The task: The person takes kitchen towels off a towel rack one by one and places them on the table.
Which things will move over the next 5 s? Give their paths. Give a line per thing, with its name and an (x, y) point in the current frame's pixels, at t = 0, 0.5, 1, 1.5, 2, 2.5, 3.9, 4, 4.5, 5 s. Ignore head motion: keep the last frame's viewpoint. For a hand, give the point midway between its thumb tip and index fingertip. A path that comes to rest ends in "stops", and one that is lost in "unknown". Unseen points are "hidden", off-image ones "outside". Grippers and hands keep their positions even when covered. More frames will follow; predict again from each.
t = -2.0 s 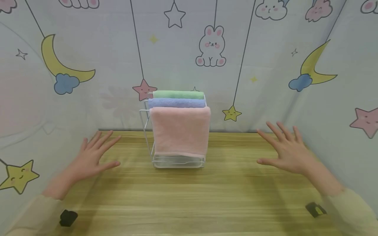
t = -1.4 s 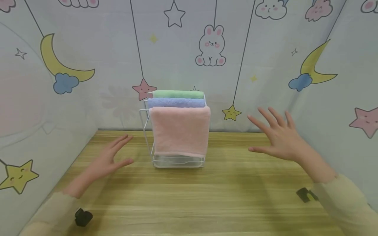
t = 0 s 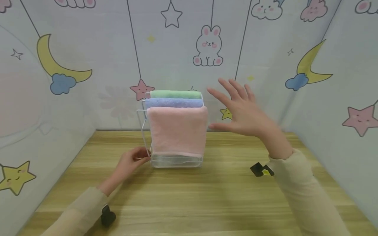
right hand: (206, 109) (187, 108) (171, 111) (172, 113) (173, 114) (176, 112) stops

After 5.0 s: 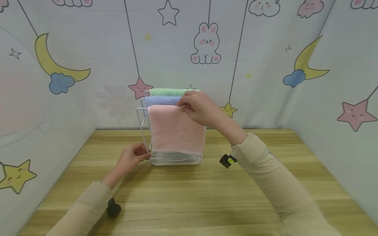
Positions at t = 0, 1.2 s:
pink towel: (177, 128) (182, 91)
right hand: (177, 108) (186, 60)

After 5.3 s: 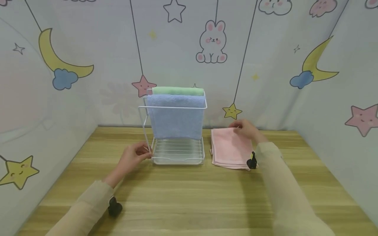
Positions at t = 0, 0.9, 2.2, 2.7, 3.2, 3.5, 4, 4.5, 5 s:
right hand: (227, 129) (228, 131) (228, 121) (221, 106) (215, 89) (208, 84) (190, 87) (180, 94) (179, 98)

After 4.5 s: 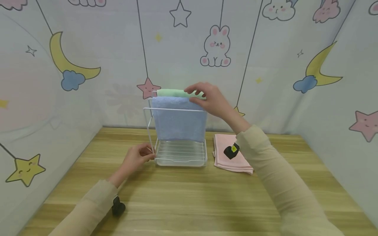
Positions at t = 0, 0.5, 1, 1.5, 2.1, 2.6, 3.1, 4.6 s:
blue towel: (180, 118) (180, 118) (180, 118) (180, 118) (179, 118) (180, 117) (181, 116) (179, 100)
right hand: (185, 96) (183, 100) (184, 102) (184, 103) (184, 102) (185, 101) (185, 99) (185, 77)

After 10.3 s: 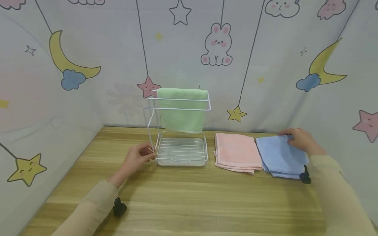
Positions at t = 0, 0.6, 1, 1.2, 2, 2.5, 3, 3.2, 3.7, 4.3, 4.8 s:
right hand: (278, 138) (274, 138) (271, 130) (266, 121) (219, 82) (192, 80) (183, 89) (184, 92) stops

